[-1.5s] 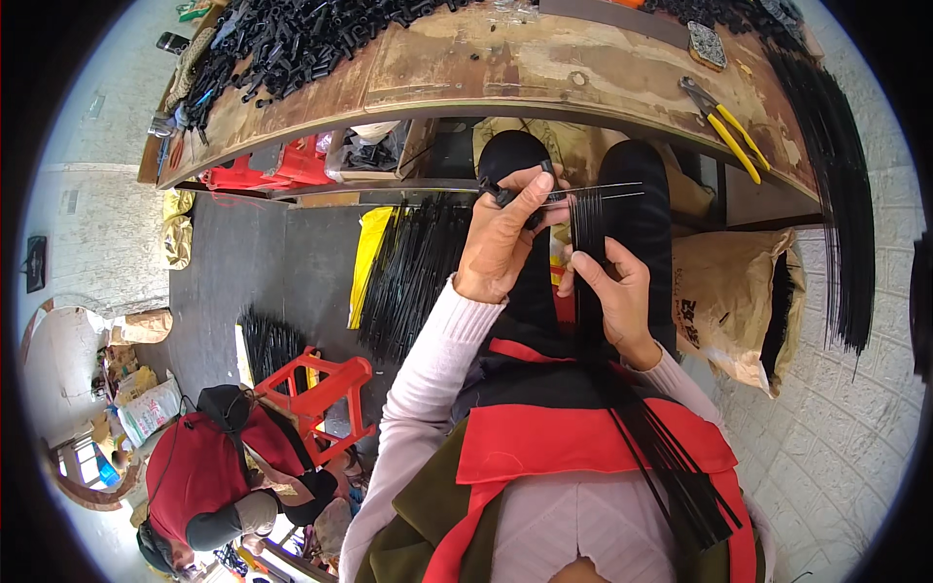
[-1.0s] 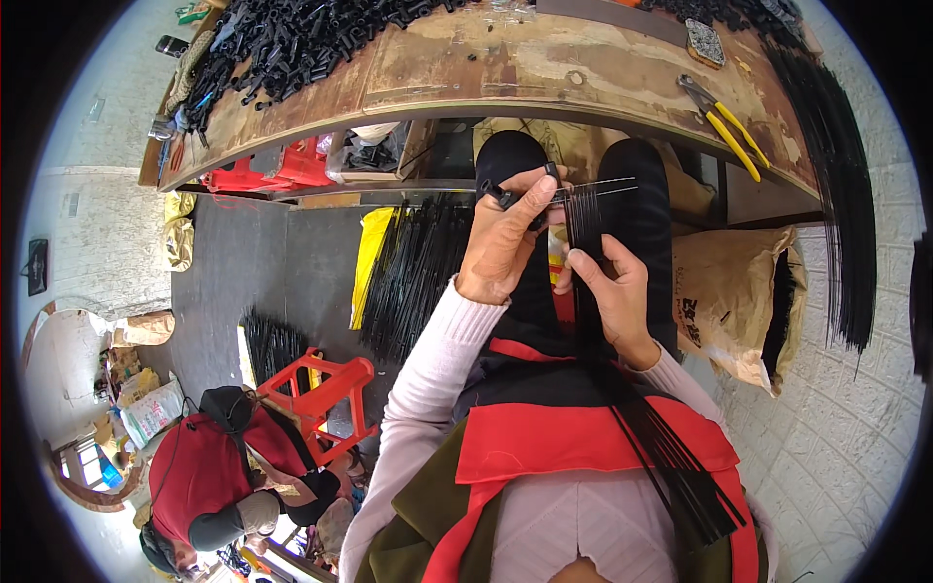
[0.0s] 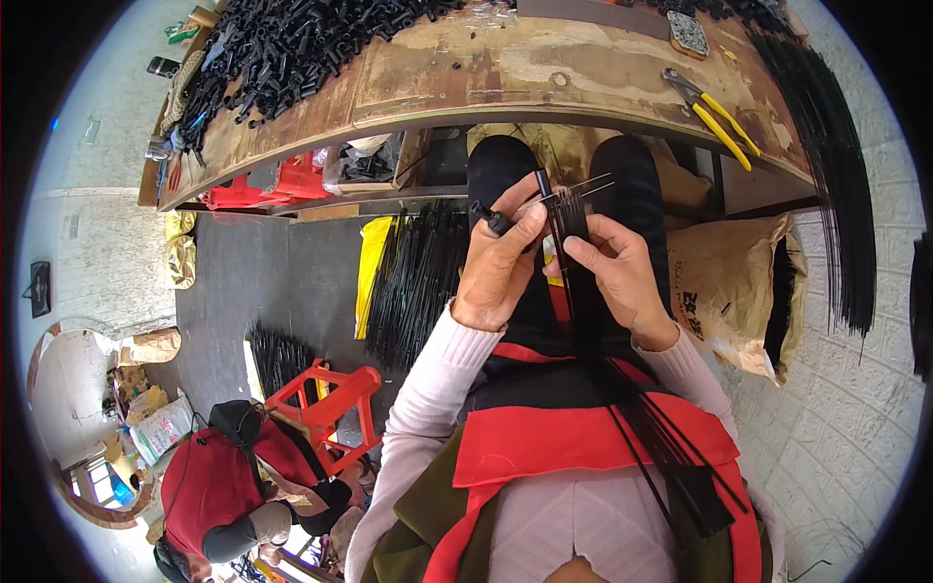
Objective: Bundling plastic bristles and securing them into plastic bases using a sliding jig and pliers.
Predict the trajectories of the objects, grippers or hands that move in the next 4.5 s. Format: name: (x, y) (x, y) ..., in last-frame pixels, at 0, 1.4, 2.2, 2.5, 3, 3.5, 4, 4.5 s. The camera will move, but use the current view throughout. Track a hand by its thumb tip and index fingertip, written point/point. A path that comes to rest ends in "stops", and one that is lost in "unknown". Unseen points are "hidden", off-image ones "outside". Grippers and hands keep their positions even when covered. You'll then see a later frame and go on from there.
bundle of thin black rods threaded on wire: (590, 335) (596, 335) (591, 343) (589, 343) (589, 341) (587, 333) (590, 325) (559, 273)
black plastic tubular base: (494, 220) (546, 139) (552, 157) (550, 157) (547, 163) (541, 163) (548, 168) (534, 157)
left hand: (538, 208)/(545, 181) (547, 165)/(544, 146) (544, 171)/(548, 148) (544, 172)/(548, 147) (547, 200)/(522, 143) (544, 205)/(527, 136) (547, 212)/(554, 164) (542, 207)/(542, 172)
right hand: (569, 240)/(559, 233) (574, 242)/(557, 208) (578, 238)/(560, 207) (576, 239)/(556, 209) (573, 235)/(555, 207) (570, 239)/(549, 216) (574, 245)/(552, 224) (571, 233)/(554, 200)

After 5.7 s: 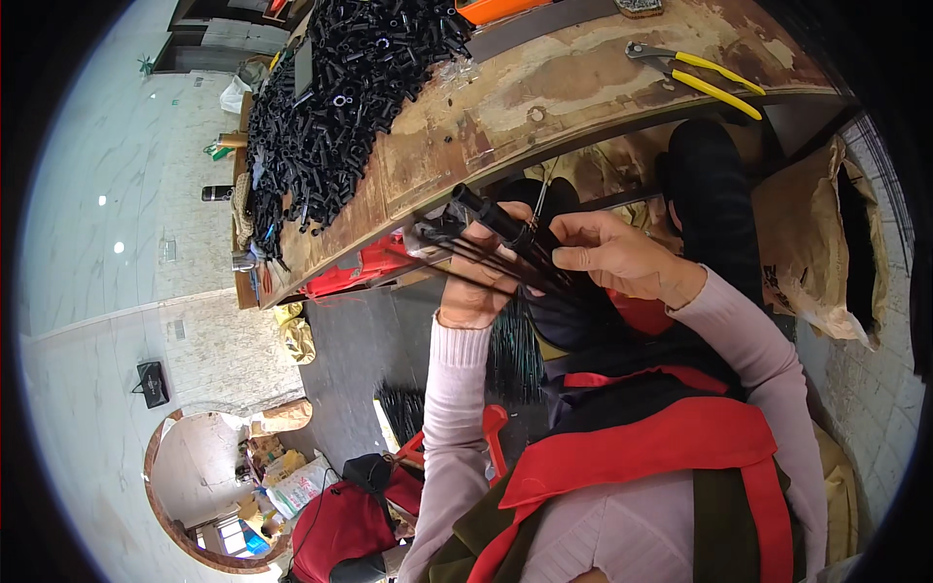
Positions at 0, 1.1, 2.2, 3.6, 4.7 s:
bundle of thin black rods threaded on wire: (536, 277) (502, 267) (506, 255) (507, 260) (533, 214)
black plastic tubular base: (491, 217) (484, 196) (499, 196) (499, 208) (535, 178)
yellow-handled pliers: (690, 74) (690, 74) (690, 74) (690, 74) (689, 165)
left hand: (507, 250)/(516, 207) (544, 246)/(535, 226) (556, 232)/(550, 216) (550, 244)/(557, 232) (585, 206)/(587, 196)
right hand: (554, 258)/(548, 250) (550, 255)/(549, 238) (562, 243)/(559, 230) (559, 253)/(544, 240) (680, 181)/(665, 190)

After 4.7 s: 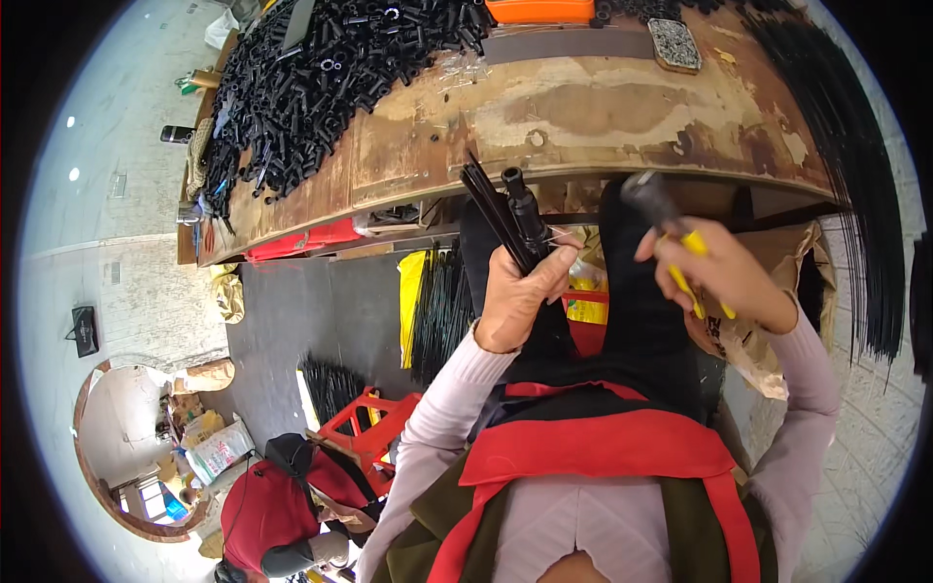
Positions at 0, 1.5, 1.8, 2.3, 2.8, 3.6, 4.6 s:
bundle of thin black rods threaded on wire: (513, 245) (531, 309) (534, 312) (527, 311) (544, 324) (529, 322) (525, 306)
black plastic tubular base: (525, 208) (549, 264) (555, 272) (543, 265) (565, 281) (552, 284) (541, 264)
yellow-handled pliers: (679, 236) (636, 342) (641, 364) (630, 348) (645, 358) (631, 373) (629, 341)
left hand: (569, 252)/(572, 237) (581, 343)/(608, 295) (579, 340)/(606, 292) (574, 337)/(598, 297) (578, 347)/(593, 322) (564, 354)/(591, 329) (573, 327)/(581, 311)
right hand: (667, 251)/(648, 250) (660, 376)/(653, 328) (656, 399)/(652, 362) (648, 376)/(648, 342) (651, 380)/(655, 365) (624, 377)/(638, 381) (625, 362)/(633, 349)

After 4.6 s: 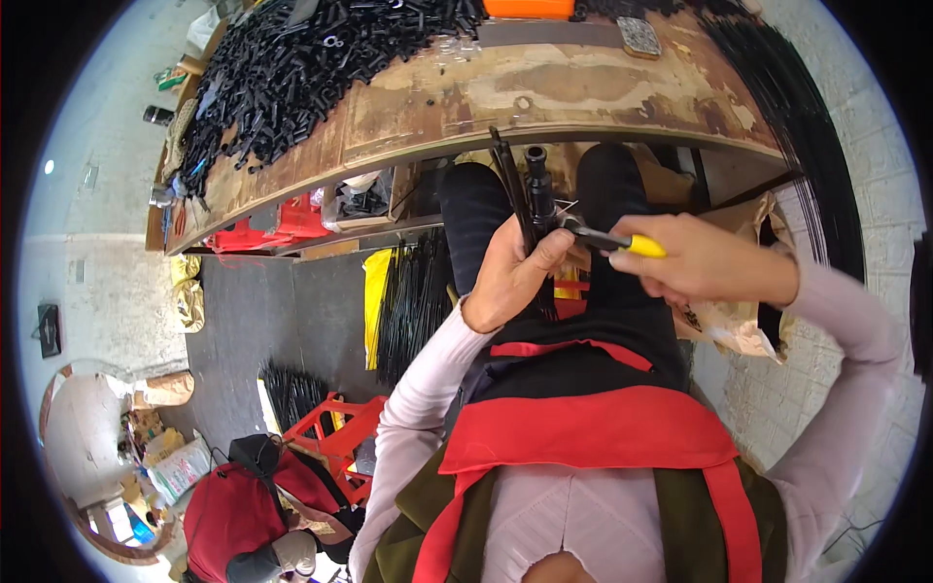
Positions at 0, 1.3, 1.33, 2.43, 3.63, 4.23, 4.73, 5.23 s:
bundle of thin black rods threaded on wire: (525, 226) (524, 229) (524, 230) (521, 222) (516, 223) (518, 230) (516, 254) (527, 160)
black plastic tubular base: (539, 185) (535, 185) (535, 186) (538, 174) (535, 188) (537, 192) (533, 240) (537, 136)
yellow-handled pliers: (627, 242) (631, 217) (631, 218) (631, 219) (623, 240) (619, 258) (621, 270) (644, 45)
left hand: (573, 237)/(575, 232) (566, 234)/(565, 237) (567, 235)/(566, 236) (569, 223)/(569, 192) (578, 254)/(590, 217) (573, 247)/(564, 226) (562, 273)/(566, 236) (569, 158)/(571, 151)
right hand: (624, 268)/(626, 266) (647, 216)/(616, 161) (648, 216)/(617, 160) (649, 238)/(640, 188) (648, 280)/(626, 224) (622, 275)/(622, 277) (619, 294)/(628, 296) (662, 55)/(656, 43)

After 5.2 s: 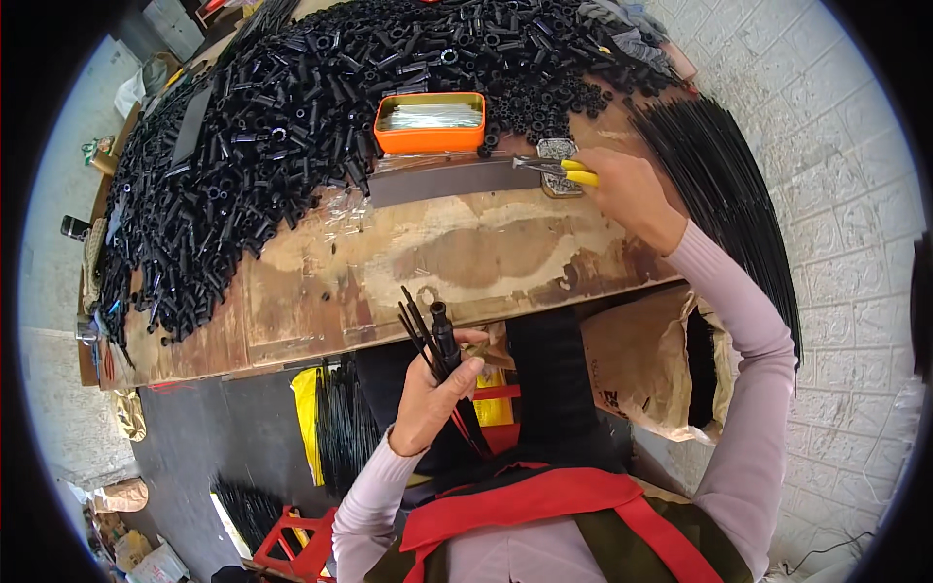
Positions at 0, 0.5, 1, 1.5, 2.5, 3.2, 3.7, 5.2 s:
bundle of thin black rods threaded on wire: (436, 364) (435, 395) (439, 458) (455, 503) (431, 483) (422, 469) (436, 457) (493, 471)
black plastic tubular base: (443, 332) (445, 361) (453, 435) (482, 484) (454, 474) (451, 459) (471, 449) hidden
yellow-handled pliers: (563, 169) (597, 128) (569, 357) (566, 505) (525, 466) (536, 511) (557, 489) (556, 260)
left hand: (479, 361)/(481, 339) (483, 391)/(486, 371) (494, 466)/(500, 441) (478, 529)/(508, 455) (441, 520)/(491, 427) (430, 498)/(488, 463) (444, 484)/(498, 457) (452, 444)/(476, 419)
right hand: (584, 179)/(577, 164) (573, 148)/(575, 156) (546, 369)/(529, 362) (516, 491)/(517, 472) (497, 479)/(504, 453) (541, 500)/(557, 499) (571, 490)/(570, 476) (485, 469)/(468, 442)

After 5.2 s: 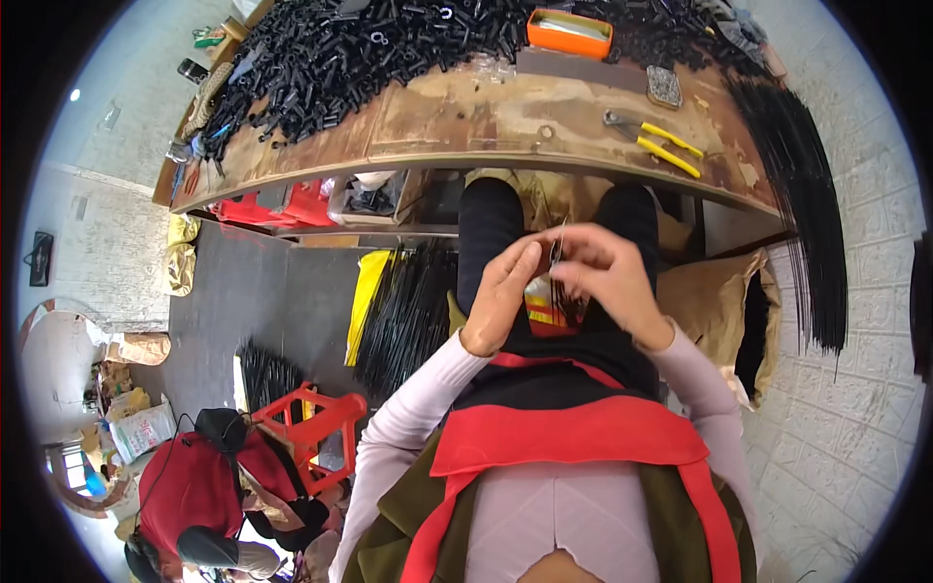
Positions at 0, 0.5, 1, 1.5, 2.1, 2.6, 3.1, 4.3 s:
bundle of thin black rods threaded on wire: (561, 289) (555, 259) (576, 273) (596, 265) (584, 188) (575, 192) (594, 239) (597, 269)
small black plastic cap: hidden hidden hidden hidden hidden hidden (632, 176) (649, 207)
left hand: (533, 248)/(558, 239) (555, 250)/(544, 238) (581, 257)/(565, 248) (593, 274)/(596, 263) (591, 180)/(587, 177) (587, 186)/(591, 173) (617, 226)/(634, 196) (630, 244)/(638, 227)
right hand: (558, 276)/(550, 243) (565, 255)/(570, 234) (597, 265)/(612, 243) (613, 270)/(633, 252) (631, 63)/(630, 57) (624, 83)/(617, 75) (643, 177)/(622, 177) (660, 204)/(655, 194)

